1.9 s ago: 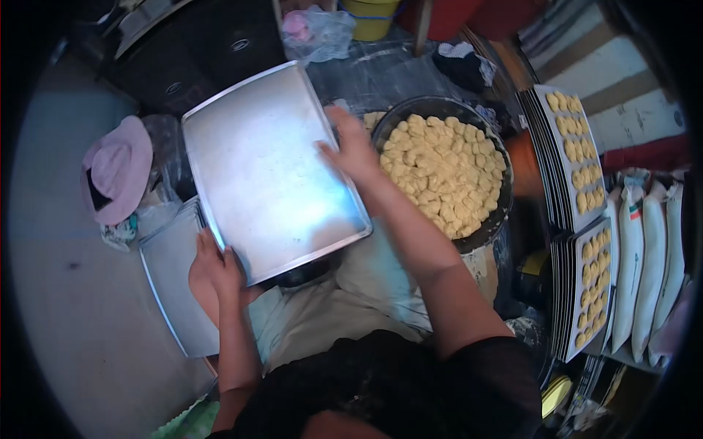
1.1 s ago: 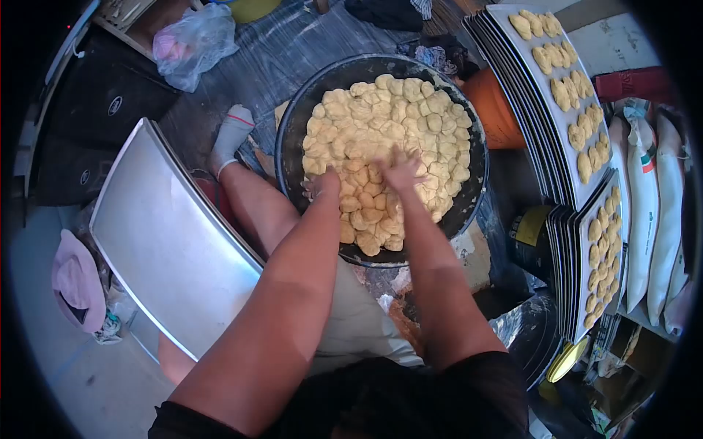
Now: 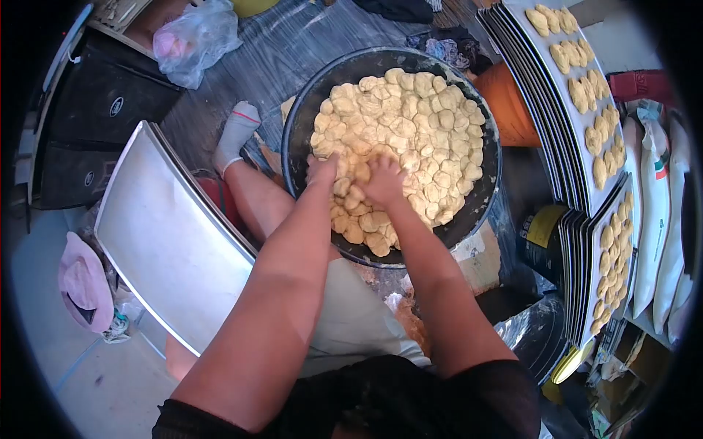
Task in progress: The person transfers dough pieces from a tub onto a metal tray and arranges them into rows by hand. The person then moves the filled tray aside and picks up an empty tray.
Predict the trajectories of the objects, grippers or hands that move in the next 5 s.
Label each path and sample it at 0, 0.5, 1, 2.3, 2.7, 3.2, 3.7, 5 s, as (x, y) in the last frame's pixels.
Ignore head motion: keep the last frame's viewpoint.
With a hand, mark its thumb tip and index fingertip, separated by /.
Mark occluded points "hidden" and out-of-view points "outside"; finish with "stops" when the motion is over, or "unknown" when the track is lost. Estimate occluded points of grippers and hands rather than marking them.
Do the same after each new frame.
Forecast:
clump of dough pieces: hidden (362, 188) (345, 181) (382, 195) (371, 166) (173, 269) (189, 277) (189, 277)
dough piece: hidden hidden hidden hidden hidden hidden (130, 270) (102, 228)
left hand: (342, 153)/(321, 161) (357, 161)/(342, 165) (339, 162)/(337, 164) (369, 213)/(371, 185) (344, 222)/(342, 163) (180, 311)/(146, 290) (125, 281)/(116, 270) (108, 241)/(96, 230)
right hand: (356, 183)/(369, 161) (362, 203)/(383, 181) (339, 197)/(352, 162) (383, 212)/(394, 181) (382, 209)/(395, 151) (182, 296)/(145, 261) (132, 278)/(133, 268) (108, 215)/(103, 199)

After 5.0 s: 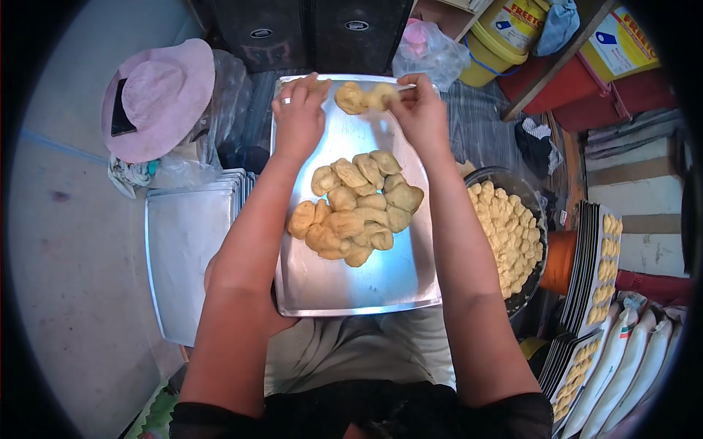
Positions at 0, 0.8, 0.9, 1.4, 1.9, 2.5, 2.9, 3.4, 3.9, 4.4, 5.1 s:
dough piece: hidden (425, 95) (408, 102) (413, 105) stops
dough piece: hidden hidden hidden (343, 187) (317, 135) (316, 129) (307, 125) (310, 137) stops
dough piece: hidden hidden hidden (369, 174) (350, 132) (350, 138) (351, 139) hidden hidden hidden hidden
dough piece: hidden hidden hidden hidden hidden (395, 187) (403, 193) (410, 135) (412, 143) stops
left hand: (319, 104)/(328, 82) (386, 111)/(395, 94) (388, 110)/(394, 94) (346, 187)/(342, 174) (313, 136)/(306, 131) (326, 145)/(323, 128) (355, 145)/(348, 133) (394, 139)/(394, 125) (389, 107)/(386, 95) (389, 137)/(387, 131) (388, 156)/(395, 133)
right hand: (386, 101)/(397, 87) (428, 102)/(431, 82) (412, 112)/(410, 90) (378, 187)/(372, 166) (345, 151)/(349, 127) (377, 146)/(391, 121) (410, 193)/(400, 180) (413, 146)/(421, 131) (420, 127)/(427, 115) (430, 159)/(419, 164) (512, 336)/(480, 360)

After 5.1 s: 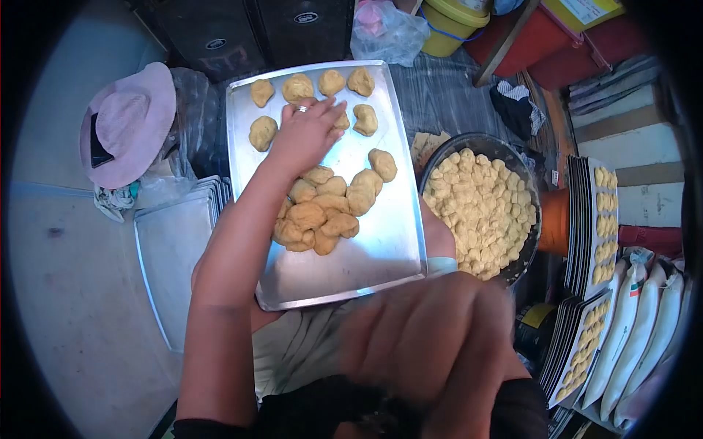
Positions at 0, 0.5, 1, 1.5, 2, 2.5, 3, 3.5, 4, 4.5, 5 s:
dough piece: hidden (302, 188) (265, 172) (267, 174) stops
dough piece: hidden (332, 187) (332, 187) (335, 162) stops
dough piece: (382, 165) (374, 159) (355, 160) (360, 164) (365, 167) (369, 163) stops
dough piece: hidden hidden hidden hidden hidden hidden (270, 251) (266, 237) (263, 223) (268, 226) (268, 226)
dough piece: hidden hidden hidden hidden hidden hidden (323, 224) (307, 215) stops
dough piece: hidden hidden hidden hidden hidden hidden hidden (348, 224) (347, 209) stops
dough piece: hidden hidden hidden hidden hidden hidden hidden hidden (381, 224) (378, 197) (380, 202)
left hand: (337, 136)/(342, 112) (310, 200)/(304, 176) (267, 187)/(262, 176) (298, 183)/(300, 163) (302, 171)/(298, 152) (272, 194)/(264, 175) (257, 239)/(258, 231) (298, 233)/(297, 210) (307, 230)/(309, 216) (355, 213)/(355, 202) (357, 217)/(357, 193)
right hand: (449, 310)/(415, 339) (365, 155)/(372, 136) (355, 164)/(354, 155) (331, 164)/(343, 154) (365, 171)/(365, 155) (368, 219)/(361, 204) (327, 232)/(334, 209) (344, 233)/(347, 214) (390, 226)/(384, 207) (381, 206)/(385, 187) (400, 273)/(396, 254)

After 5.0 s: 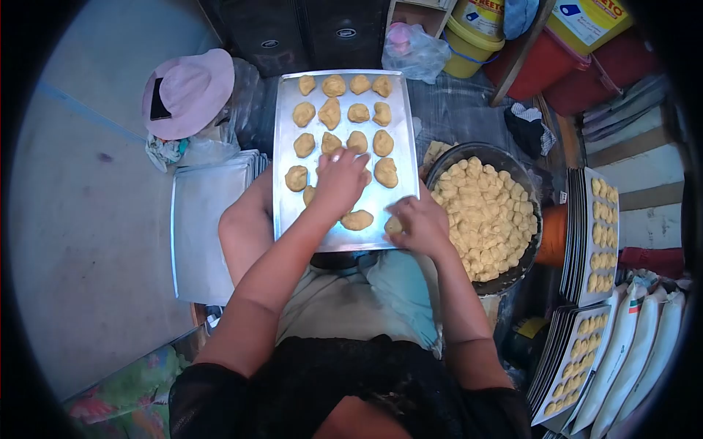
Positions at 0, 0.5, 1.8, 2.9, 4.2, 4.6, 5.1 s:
dough piece: hidden (317, 225) (312, 217) (301, 210) stops
dough piece: (393, 225) hidden (383, 207) (383, 207) (384, 220) stops
left hand: (365, 175)/(367, 158) (321, 239)/(309, 220) (317, 220)/(305, 214) (307, 220)/(304, 202) (314, 224)/(307, 202) (302, 224)/(303, 207) (297, 185)/(290, 165)
right hand: (395, 230)/(393, 212) (352, 231)/(352, 209) (341, 223)/(328, 208) (319, 257)/(313, 240) (383, 234)/(384, 209) (365, 234)/(361, 207) (333, 192)/(327, 173)

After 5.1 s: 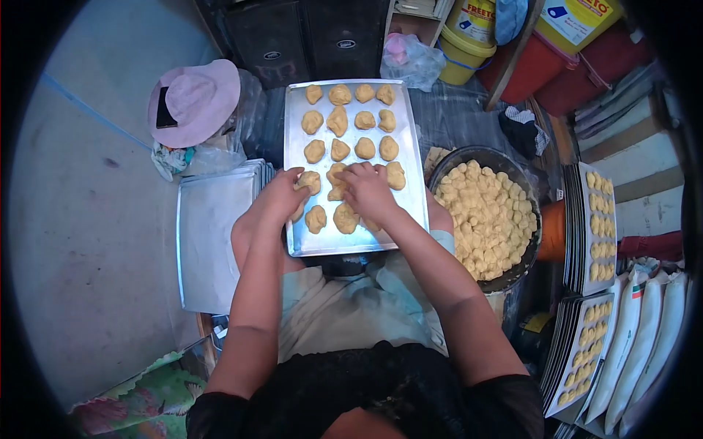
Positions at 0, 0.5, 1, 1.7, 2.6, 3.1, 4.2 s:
metal baking tray: (211, 239) (211, 239) (211, 239) (211, 239) (216, 245) (209, 249) (350, 164)
left hand: (309, 189)/(300, 171) (308, 187)/(294, 178) (304, 167)/(302, 158) (339, 169)/(336, 155) (222, 295)/(210, 310) (208, 307)/(205, 308) (284, 238)/(280, 224)
right hand: (345, 194)/(339, 177) (391, 183)/(393, 166) (396, 160)/(396, 141) (352, 214)/(360, 164) (289, 275)/(296, 272) (291, 298)/(278, 289) (414, 196)/(414, 173)

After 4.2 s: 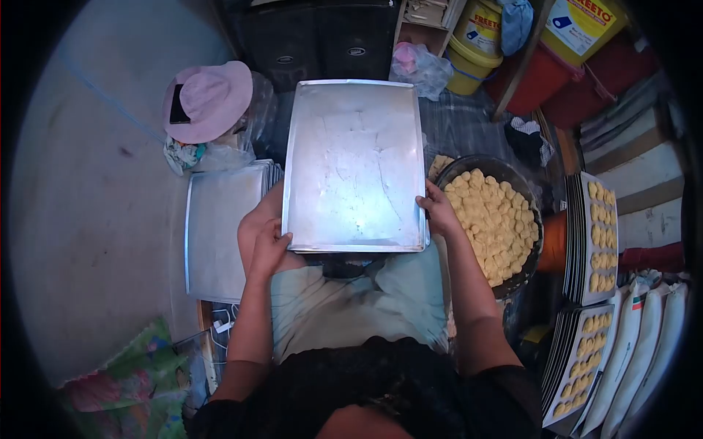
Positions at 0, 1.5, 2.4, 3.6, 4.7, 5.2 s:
left hand: (288, 235)/(284, 221) (295, 242)/(290, 222) (487, 202)/(490, 181) (458, 230)/(437, 231) (463, 224)/(438, 227) (468, 218)/(447, 215)
right hand: (415, 199)/(416, 178) (360, 316)/(341, 288) (485, 256)/(497, 264) (506, 251)/(516, 254) (496, 236)/(508, 247) (482, 221)/(500, 223)

